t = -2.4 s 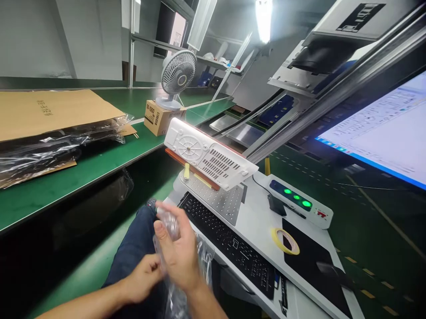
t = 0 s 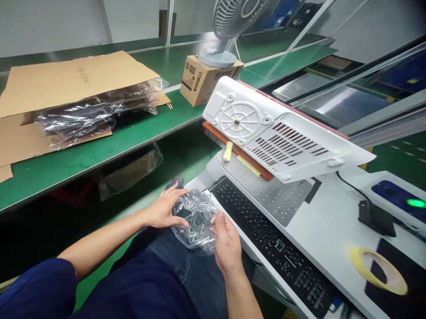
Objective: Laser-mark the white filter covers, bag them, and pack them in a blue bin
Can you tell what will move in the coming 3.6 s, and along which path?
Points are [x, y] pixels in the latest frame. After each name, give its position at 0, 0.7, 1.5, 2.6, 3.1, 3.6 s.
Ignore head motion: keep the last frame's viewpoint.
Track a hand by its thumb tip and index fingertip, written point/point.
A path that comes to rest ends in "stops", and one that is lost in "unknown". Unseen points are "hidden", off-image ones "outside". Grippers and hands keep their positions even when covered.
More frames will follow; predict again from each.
white filter cover: [276, 133] [276, 133] [276, 133] [268, 133] [268, 135] [268, 138]
clear plastic bag: [196, 222] [191, 219] [199, 216] [235, 201] stops
left hand: [188, 224]/[191, 195] [172, 187]/[175, 183] [169, 190]/[175, 185] unknown
right hand: [220, 214]/[209, 225] [227, 233]/[222, 224] [239, 219]/[233, 217] [300, 166]/[290, 174] unknown

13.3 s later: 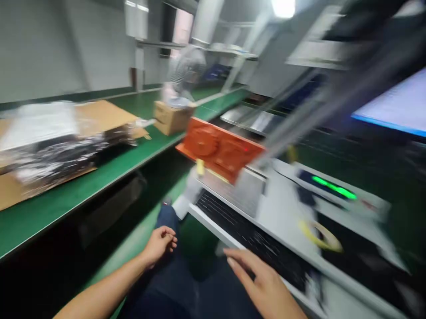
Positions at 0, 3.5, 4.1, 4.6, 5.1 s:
left hand: [177, 234]/[173, 235] outside outside [365, 287]/[362, 273] [331, 310]/[332, 284]

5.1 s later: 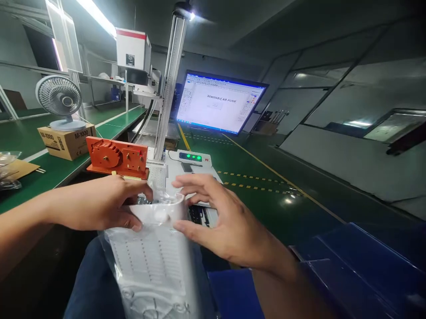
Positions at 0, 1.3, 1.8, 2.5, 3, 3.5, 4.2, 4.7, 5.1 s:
white filter cover: [156, 261] [119, 239] [116, 220] [121, 155] [36, 238] [100, 191] [128, 160] stops
clear plastic bag: [153, 255] [134, 234] [143, 236] [158, 238] [167, 233] [165, 224] [167, 184] [163, 186] [162, 187]
left hand: [141, 222]/[146, 209] [51, 264]/[59, 258] [17, 275]/[39, 260] [81, 242]/[90, 230] outside [25, 195]/outside [91, 158]/[82, 154] [97, 156]/[87, 150] [97, 156]/[88, 152]
right hand: [174, 226]/[174, 188] [185, 185]/[193, 192] unknown

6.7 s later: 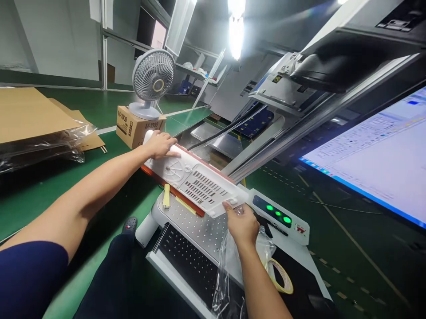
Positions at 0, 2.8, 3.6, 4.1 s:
white filter cover: [193, 177] [192, 191] stops
clear plastic bag: [236, 270] outside outside outside
left hand: [180, 153]/[177, 142] outside outside/[61, 260] outside/[75, 303]

